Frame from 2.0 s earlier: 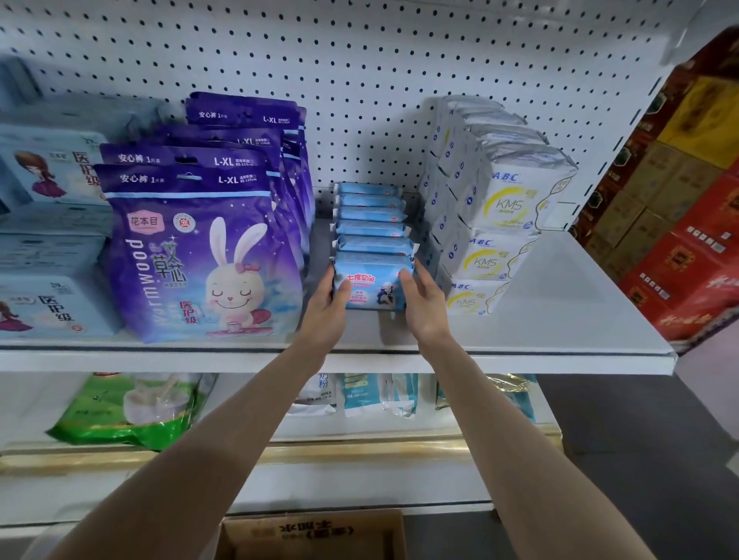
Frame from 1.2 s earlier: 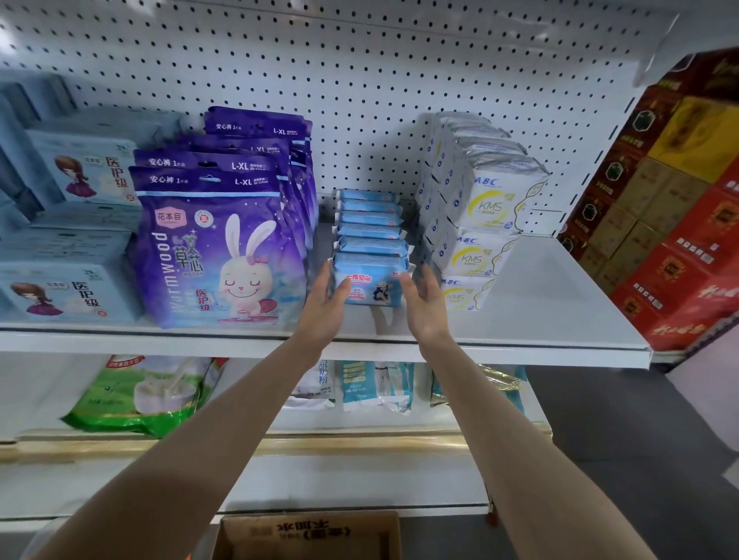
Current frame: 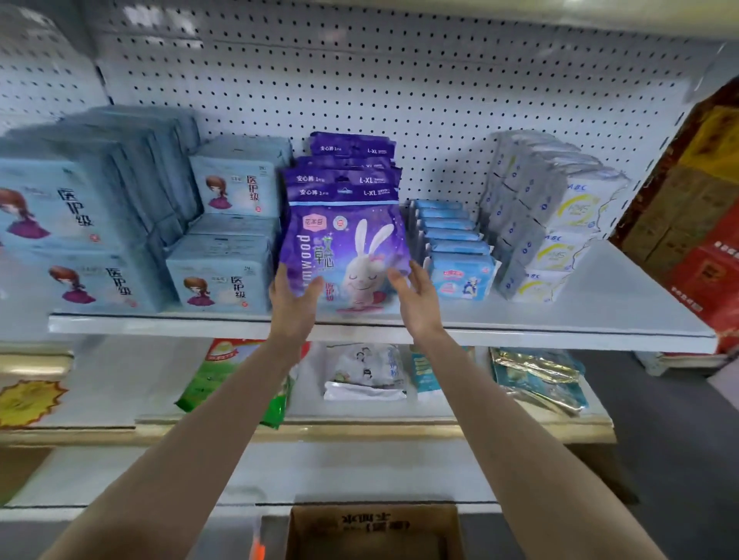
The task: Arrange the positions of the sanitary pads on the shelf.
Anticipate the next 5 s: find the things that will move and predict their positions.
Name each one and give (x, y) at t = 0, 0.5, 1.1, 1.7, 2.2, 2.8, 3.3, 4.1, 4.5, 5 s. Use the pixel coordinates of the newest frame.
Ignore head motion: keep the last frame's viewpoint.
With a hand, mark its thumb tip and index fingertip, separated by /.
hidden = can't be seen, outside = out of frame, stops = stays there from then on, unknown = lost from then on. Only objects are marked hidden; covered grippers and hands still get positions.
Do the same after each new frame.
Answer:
purple rabbit pad pack: (345, 251) (334, 246) (341, 242) (344, 243) (346, 236) (347, 236) (345, 239) (347, 238) (345, 237) (353, 240)
left hand: (327, 267)/(289, 255) (316, 270)/(273, 246) (322, 258)/(274, 236) (319, 253)/(281, 234) (321, 242)/(303, 226) (323, 239)/(305, 226) (321, 242)/(287, 226) (319, 243)/(278, 224) (313, 238)/(279, 221) (256, 253)/(233, 240)
right hand: (386, 268)/(406, 259) (361, 260)/(401, 248) (360, 258)/(402, 237) (367, 256)/(402, 237) (371, 246)/(398, 230) (372, 242)/(396, 229) (372, 245)/(398, 231) (373, 243)/(409, 229) (368, 243)/(406, 229) (335, 253)/(357, 243)

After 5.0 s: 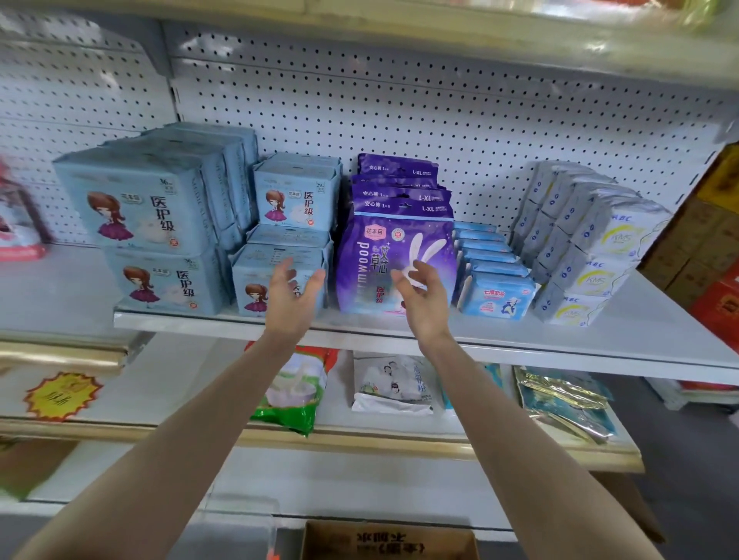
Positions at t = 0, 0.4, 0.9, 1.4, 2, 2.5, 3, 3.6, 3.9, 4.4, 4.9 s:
large pale blue pad pack with girl picture: (139, 204) (139, 204) (139, 204) (139, 204) (139, 204) (139, 204) (139, 204) (139, 204) (154, 209) (173, 211) (181, 206)
left hand: (319, 269)/(292, 256) (256, 284)/(229, 275) (233, 271)/(223, 259) (236, 263)/(238, 260) (242, 260)/(246, 256) (242, 258)/(230, 249) (212, 267)/(209, 254) (69, 248)/(65, 248) (62, 228)/(62, 218) (83, 226)/(88, 205) (97, 221)/(104, 205)
right hand: (394, 271)/(410, 262) (317, 278)/(338, 269) (287, 278)/(313, 271) (295, 271)/(313, 266) (303, 268)/(315, 262) (294, 265)/(318, 262) (272, 263)/(295, 258) (149, 243)/(196, 232) (136, 232)/(196, 225) (159, 225)/(203, 219) (180, 225)/(211, 212)

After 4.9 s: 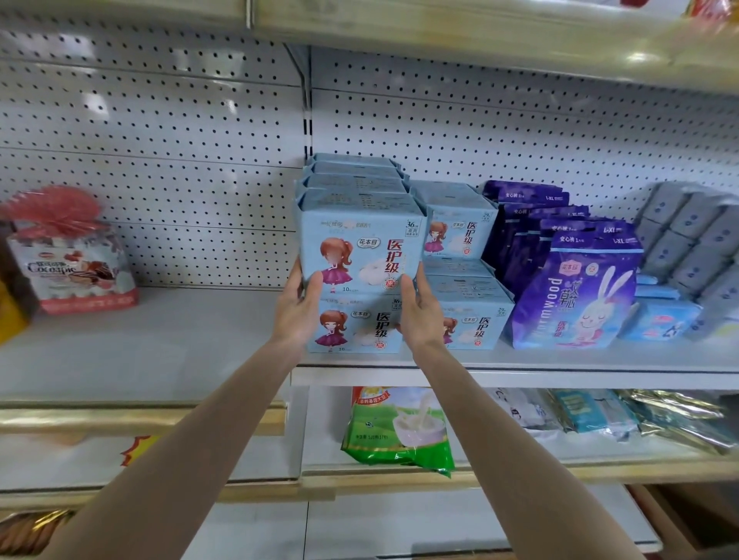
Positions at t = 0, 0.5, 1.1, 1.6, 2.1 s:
left hand: (317, 273)/(309, 253) (319, 265)/(317, 252) (323, 267)/(312, 250) (318, 225)/(326, 235) (315, 225)/(330, 239)
right hand: (404, 272)/(418, 256) (402, 266)/(414, 253) (395, 265)/(411, 253) (410, 248)/(427, 239) (413, 249)/(422, 239)

